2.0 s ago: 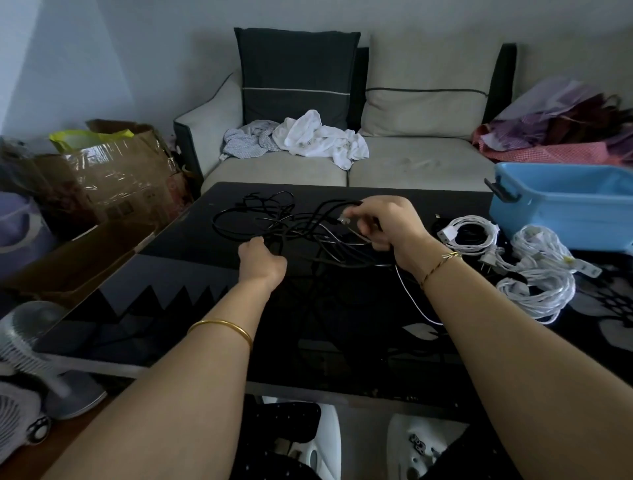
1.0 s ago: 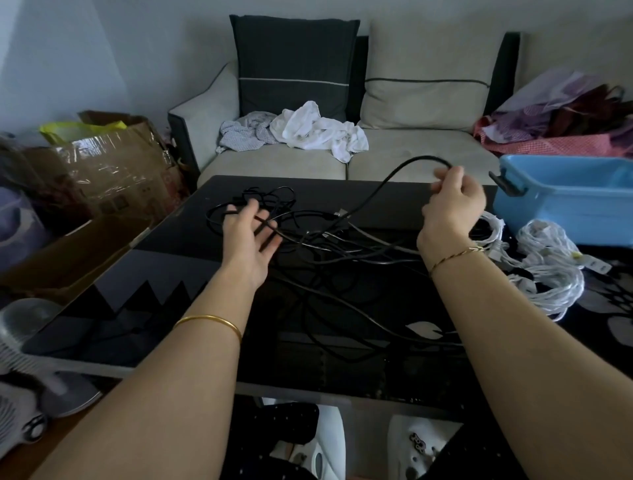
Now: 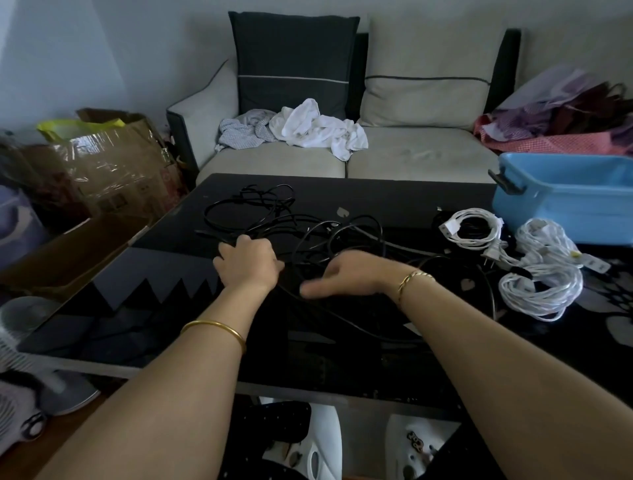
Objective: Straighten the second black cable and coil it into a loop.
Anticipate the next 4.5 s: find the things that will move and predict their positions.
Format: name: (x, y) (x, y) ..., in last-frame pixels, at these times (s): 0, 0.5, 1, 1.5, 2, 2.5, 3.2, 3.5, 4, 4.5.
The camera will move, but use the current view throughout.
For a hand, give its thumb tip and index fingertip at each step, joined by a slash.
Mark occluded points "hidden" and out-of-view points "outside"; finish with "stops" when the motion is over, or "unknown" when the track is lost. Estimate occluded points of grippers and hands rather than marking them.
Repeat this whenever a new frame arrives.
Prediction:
long black USB cable: (265, 226) (261, 231) (257, 236) (262, 239) (260, 227) (267, 247) (258, 244) (255, 242) (277, 218) (248, 222)
tangled black cable: (356, 247) (365, 239) (397, 252) (402, 250) (396, 245) (398, 266) (424, 264) (423, 260) (401, 264) (423, 258)
right hand: (300, 289)/(330, 293) (382, 203)/(383, 222) (447, 193)/(446, 204) (469, 171)/(465, 181) (484, 186)/(480, 191) (442, 194)/(439, 196) (317, 313)/(331, 283) (347, 264)/(350, 258) (395, 225)/(389, 230) (365, 237)/(354, 230)

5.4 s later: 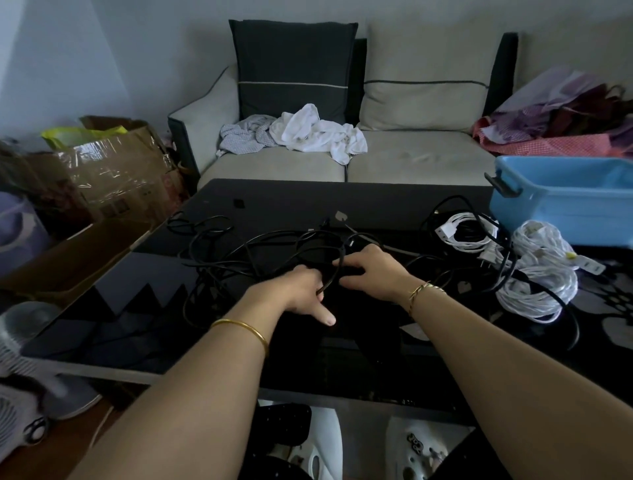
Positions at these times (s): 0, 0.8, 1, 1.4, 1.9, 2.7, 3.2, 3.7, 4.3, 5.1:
long black USB cable: (247, 255) (243, 241) (253, 242) (251, 242) (271, 228) (321, 249) (313, 255) (345, 260) (289, 238) (317, 210)
left hand: (329, 317)/(317, 303) (191, 234)/(184, 237) (212, 237)/(205, 227) (226, 213)/(243, 219) (320, 257)/(314, 270) (314, 150)/(330, 155) (315, 153)/(334, 165) (317, 247)/(314, 267) (272, 149)/(270, 103) (298, 147)/(290, 132)
right hand: (339, 282)/(332, 260) (329, 239)/(324, 233) (322, 226)/(313, 216) (309, 235)/(307, 227) (330, 166)/(331, 160) (322, 219)/(319, 192) (324, 208)/(330, 209) (313, 219)/(315, 214) (296, 231)/(289, 222) (320, 171)/(334, 173)

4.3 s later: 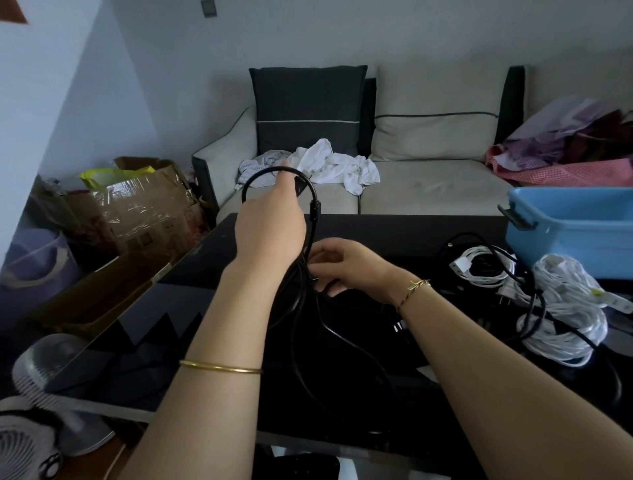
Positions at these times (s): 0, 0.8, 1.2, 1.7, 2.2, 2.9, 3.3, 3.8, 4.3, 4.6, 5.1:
long black USB cable: (302, 277) (328, 250) (331, 276) (321, 192) (352, 281) (356, 285) (346, 254) (384, 263) (362, 264) (340, 223) (385, 253)
left hand: (285, 194)/(283, 152) (310, 192)/(302, 178) (350, 250)/(349, 234) (260, 216)/(273, 187) (325, 248)/(330, 222) (331, 246)/(340, 248) (316, 214)/(350, 212) (405, 236)/(424, 256) (373, 239)/(384, 244) (326, 199)/(350, 198) (401, 228)/(429, 263)
right hand: (308, 270)/(302, 261) (330, 213)/(344, 215) (336, 210)/(343, 215) (434, 189)/(437, 202) (396, 217)/(398, 214) (407, 183)/(391, 162) (370, 268)/(362, 274) (395, 265)/(411, 268) (392, 221)/(401, 229) (378, 283)/(361, 286) (405, 259)/(405, 260)

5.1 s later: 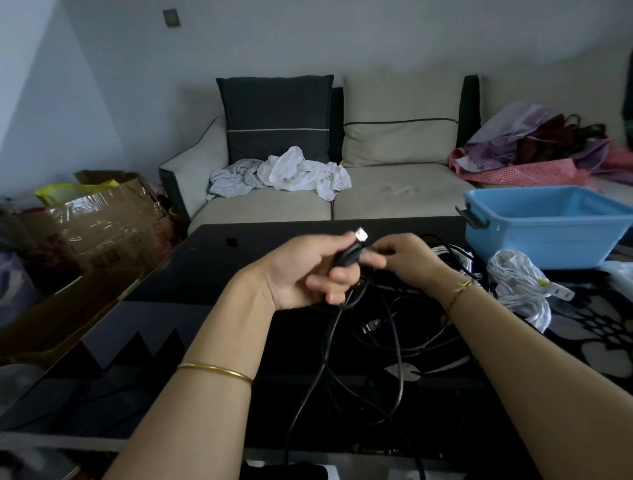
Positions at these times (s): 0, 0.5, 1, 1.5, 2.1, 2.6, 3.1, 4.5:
long black USB cable: (346, 259) (318, 260) (318, 210) (331, 265) (267, 217) (316, 218) (310, 293) (307, 258)
left hand: (356, 235)/(386, 267) (313, 232)/(329, 250) (309, 182)/(347, 184) (350, 242)/(365, 275) (250, 194)/(272, 199) (314, 192)/(352, 201) (328, 264)/(328, 309) (318, 234)/(346, 261)
right hand: (368, 263)/(367, 265) (337, 245)/(343, 256) (329, 301)/(312, 301) (345, 247)/(342, 241) (336, 283)/(350, 291) (327, 303)/(337, 319) (372, 235)/(379, 240) (380, 260)/(377, 252)

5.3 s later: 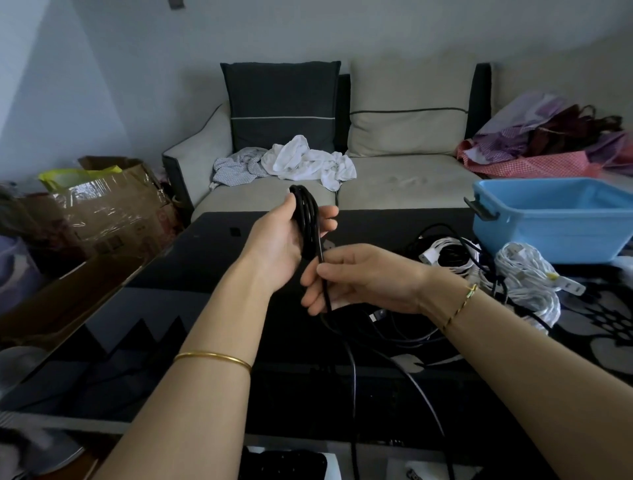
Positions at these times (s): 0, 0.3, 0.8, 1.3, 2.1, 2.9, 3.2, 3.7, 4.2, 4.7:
long black USB cable: (308, 223) (321, 231) (317, 232) (294, 228) (302, 266) (289, 230) (280, 226) (283, 211) (304, 233) (303, 224)
left hand: (295, 192)/(325, 203) (321, 191)/(353, 207) (309, 191)/(319, 206) (276, 182)/(291, 199) (339, 248)/(330, 271) (277, 187)/(316, 219) (264, 182)/(280, 197) (261, 171)/(296, 182) (296, 184)/(318, 207) (291, 173)/(334, 192)
right hand: (316, 271)/(305, 287) (327, 283)/(311, 277) (329, 226)/(322, 240) (317, 285)/(307, 290) (352, 215)/(347, 215) (306, 257)/(305, 251) (296, 286)/(288, 282) (362, 261)/(341, 253) (320, 222)/(299, 226) (326, 204)/(304, 217)

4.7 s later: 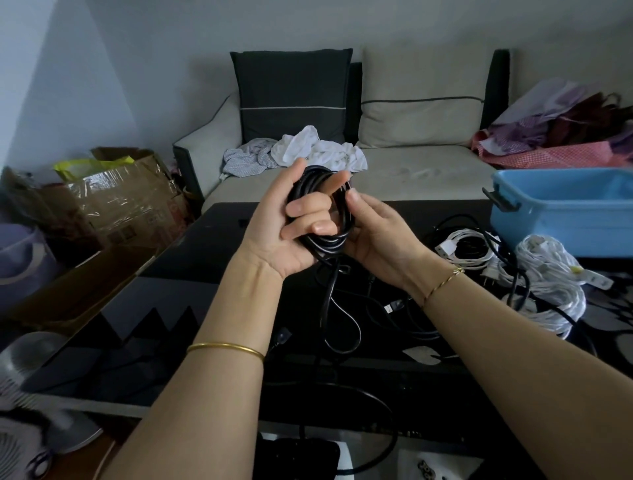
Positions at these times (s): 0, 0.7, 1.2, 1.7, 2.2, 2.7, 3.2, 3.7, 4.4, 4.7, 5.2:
long black USB cable: (321, 212) (298, 179) (312, 195) (318, 187) (312, 158) (312, 181) (343, 234) (321, 252) (333, 225) (334, 225) (289, 202)
left hand: (310, 159)/(356, 178) (284, 128)/(325, 149) (299, 148)/(338, 168) (303, 144)/(349, 159) (299, 97)/(354, 129) (300, 131)/(344, 151) (358, 180)/(392, 229) (341, 225)/(342, 259) (331, 193)/(335, 211) (338, 190)/(344, 212) (261, 169)/(291, 173)
right hand: (345, 192)/(321, 205) (370, 254)/(368, 241) (324, 268)/(331, 278) (365, 274)/(343, 271) (445, 252)/(431, 251) (339, 252)/(312, 236) (394, 234)/(380, 237) (446, 204)/(452, 181) (345, 207)/(343, 228) (355, 217)/(335, 231) (339, 240)/(324, 272)

